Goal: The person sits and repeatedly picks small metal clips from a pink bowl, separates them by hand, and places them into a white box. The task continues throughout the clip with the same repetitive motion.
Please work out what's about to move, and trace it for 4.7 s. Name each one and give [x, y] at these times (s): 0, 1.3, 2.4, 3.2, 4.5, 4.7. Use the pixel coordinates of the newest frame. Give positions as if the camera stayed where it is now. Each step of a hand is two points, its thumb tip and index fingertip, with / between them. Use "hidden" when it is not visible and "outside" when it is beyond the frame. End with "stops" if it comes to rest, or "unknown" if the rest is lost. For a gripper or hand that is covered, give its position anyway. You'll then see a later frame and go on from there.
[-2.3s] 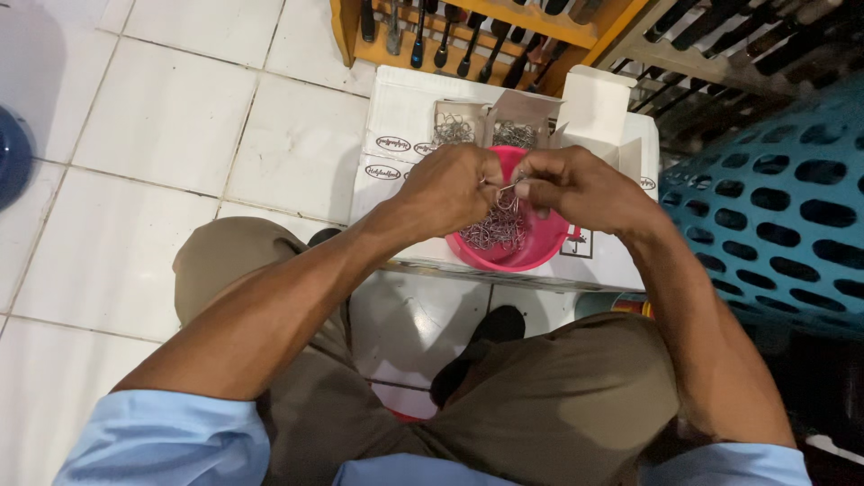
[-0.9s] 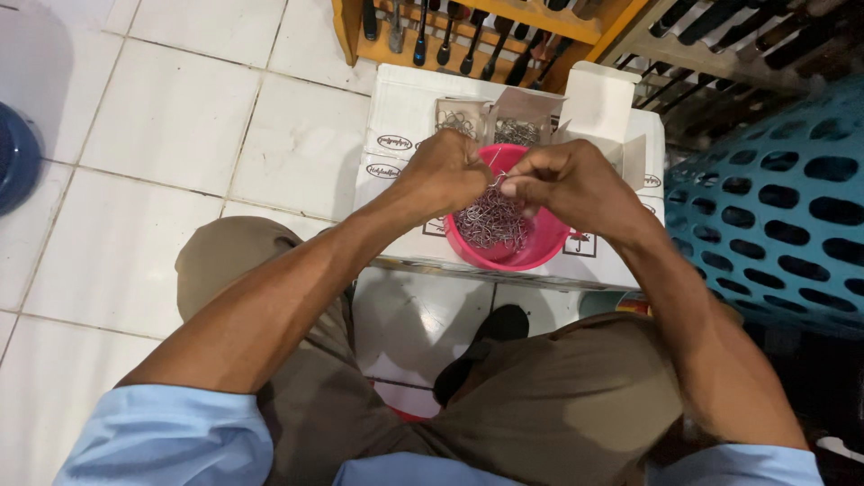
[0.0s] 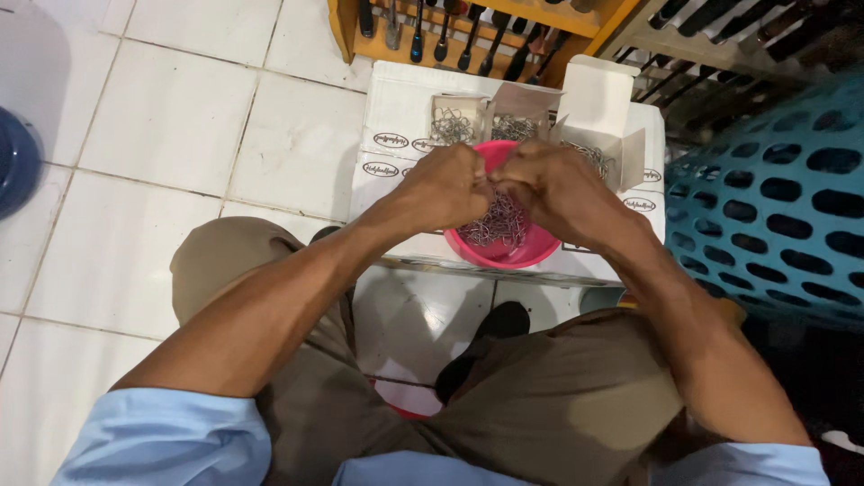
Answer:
tangled bunch of metal hooks: [490, 181] [509, 170] [519, 161] [516, 154] stops
left hand: [479, 201]/[481, 206] [487, 178]/[485, 194] [495, 169]/[507, 189] [496, 164]/[498, 183] [497, 167]/[512, 166] [498, 158]/[518, 162]
right hand: [502, 192]/[499, 198] [522, 185]/[504, 179] [542, 178]/[530, 163] [528, 165]/[522, 155] [535, 166]/[527, 157] [539, 163]/[533, 154]

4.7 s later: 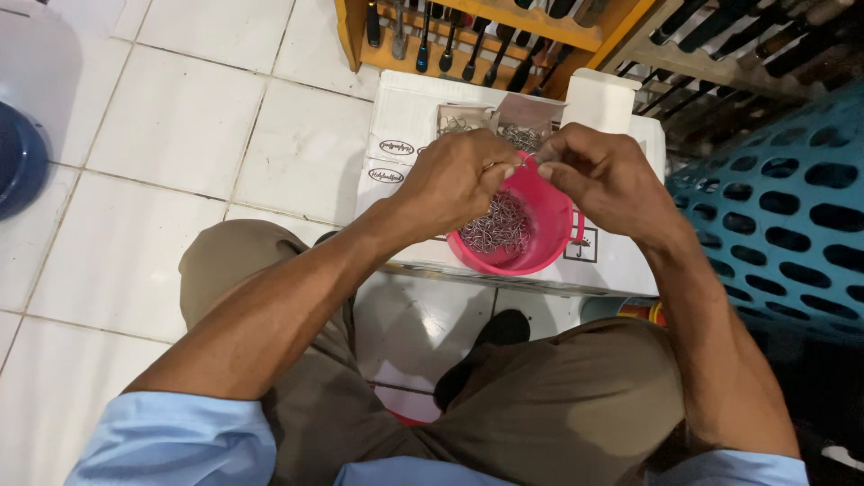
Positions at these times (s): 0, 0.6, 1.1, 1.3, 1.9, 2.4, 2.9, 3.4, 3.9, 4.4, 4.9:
tangled bunch of metal hooks: [525, 161] [528, 156] [527, 160] [525, 168] [488, 165] hidden hidden hidden hidden hidden hidden
large silver hook: hidden hidden hidden hidden hidden hidden hidden hidden [525, 205] [516, 190] [557, 126]
left hand: [502, 166]/[521, 170] [511, 166]/[525, 174] [509, 159]/[519, 166] [509, 175]/[519, 176] [506, 172]/[515, 158] [503, 149]/[512, 142] [499, 153]/[513, 155] [499, 156]/[506, 161] [497, 150]/[505, 160] [507, 126]/[520, 171] [488, 119]/[496, 126]
right hand: [542, 171]/[536, 162] [540, 150]/[541, 145] [539, 153]/[539, 147] [532, 166]/[529, 160] [525, 177]/[522, 166] [503, 195]/[488, 193] [499, 226]/[510, 230] [494, 231]/[500, 228] [541, 196]/[520, 189] [528, 189]/[512, 181] [563, 130]/[558, 103]

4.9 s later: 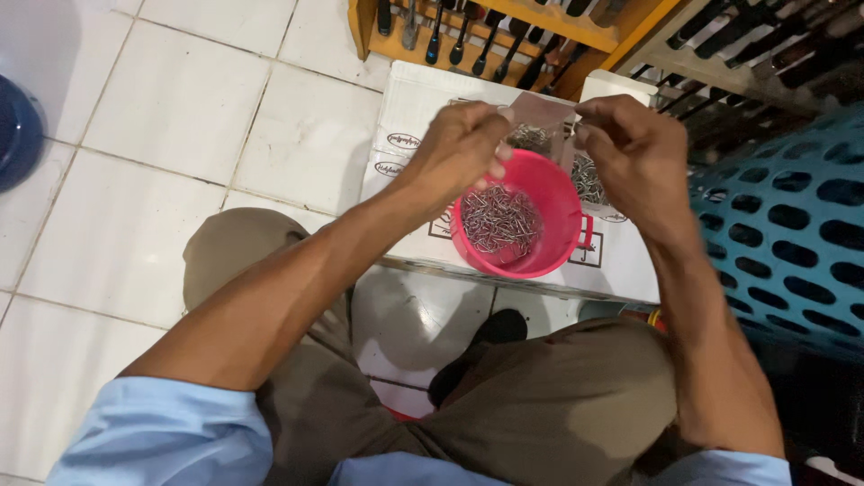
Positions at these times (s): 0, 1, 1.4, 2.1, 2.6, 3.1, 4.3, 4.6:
linked silver hooks: hidden hidden hidden [522, 212] [522, 188] [526, 172] [543, 172] [541, 160]
left hand: [502, 118]/[508, 125] [509, 114]/[512, 143] [507, 117]/[492, 151] [513, 172]/[518, 185] [508, 177]/[513, 187] [508, 167]/[514, 173] [535, 185]/[544, 160] [529, 171]/[533, 146]
right hand: [577, 132]/[574, 105] [496, 248]/[486, 242] [496, 233]/[506, 239] [531, 200]/[518, 190] [540, 194]/[521, 189] [532, 199]/[525, 183] [561, 156]/[557, 163] [556, 165]/[550, 172]

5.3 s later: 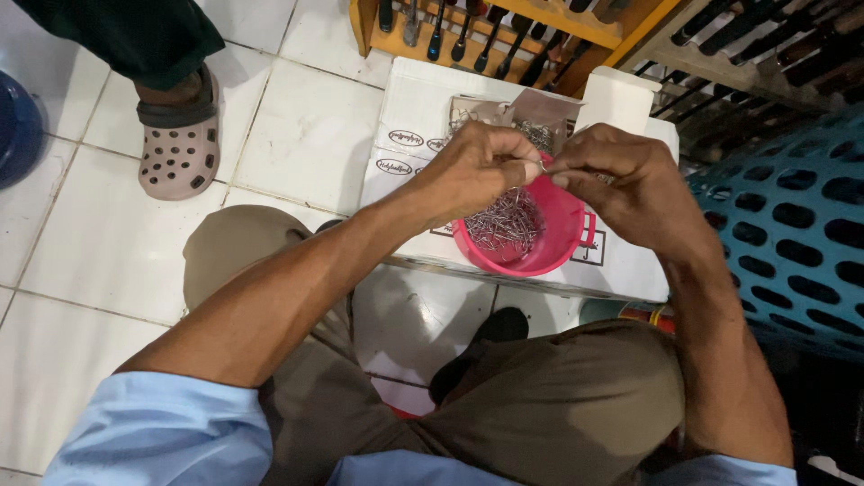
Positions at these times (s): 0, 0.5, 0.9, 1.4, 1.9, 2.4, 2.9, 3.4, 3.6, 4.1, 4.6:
linked silver hooks: [544, 167] [543, 160] [554, 152] [508, 175] hidden hidden hidden hidden hidden hidden hidden
left hand: [534, 172]/[543, 169] [527, 173]/[535, 172] [515, 166]/[525, 171] [516, 108]/[527, 152] [513, 136]/[520, 144] [466, 111]/[474, 117] [473, 112]/[466, 115] [509, 101]/[511, 131] [517, 99]/[511, 133] [496, 157]/[516, 176] [514, 188]/[521, 197]
right hand: [555, 179]/[547, 171] [553, 161]/[545, 164] [550, 166]/[546, 161] [534, 192]/[528, 193] [532, 167]/[525, 159] [533, 177]/[525, 173] [523, 184]/[521, 194] [499, 239]/[483, 221] [511, 217]/[500, 212] [535, 193]/[530, 205] [543, 186]/[529, 181]

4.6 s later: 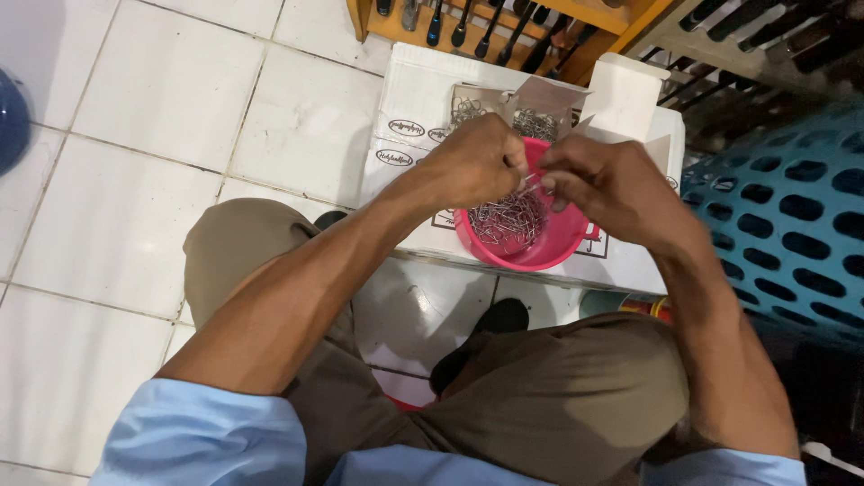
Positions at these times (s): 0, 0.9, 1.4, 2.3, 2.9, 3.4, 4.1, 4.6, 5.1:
large silver hook: [528, 186] [536, 163] [520, 178] hidden hidden hidden hidden hidden hidden
left hand: [519, 180]/[525, 190] [516, 136]/[521, 138] [536, 118]/[532, 150] [502, 123]/[517, 110] [504, 115]/[527, 113] [497, 120]/[524, 114] [517, 99]/[519, 146] [533, 112]/[533, 165] [518, 116]/[517, 135]
right hand: [549, 179]/[535, 174] [562, 155]/[550, 161] [539, 174]/[525, 176] [577, 123]/[569, 118] [519, 222]/[527, 229] [520, 205]/[523, 208] [544, 186]/[536, 185] [528, 185]/[518, 187] [579, 144]/[565, 147]

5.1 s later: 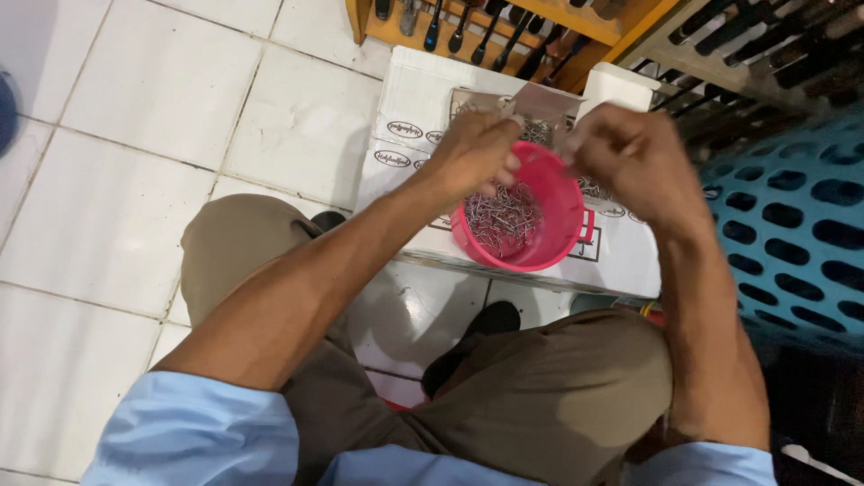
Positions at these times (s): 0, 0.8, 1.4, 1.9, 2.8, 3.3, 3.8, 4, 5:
small cluster of silver hooks: hidden hidden hidden hidden [522, 198] [545, 178] [548, 184] [536, 193] [538, 194]
left hand: [518, 119]/[515, 138] [514, 105]/[526, 112] [516, 106]/[526, 114] [516, 111]/[526, 124] [526, 122]/[525, 166] [527, 166]/[530, 173] [510, 183]/[532, 184] [510, 174]/[528, 171] [519, 175]/[527, 181]
right hand: [577, 147]/[563, 149] [518, 212]/[509, 219] [498, 219]/[503, 211] [498, 212]/[501, 221] [539, 183]/[520, 174] [565, 167]/[555, 155] [567, 177]/[556, 161] [552, 182]/[538, 174] [551, 181]/[532, 176]

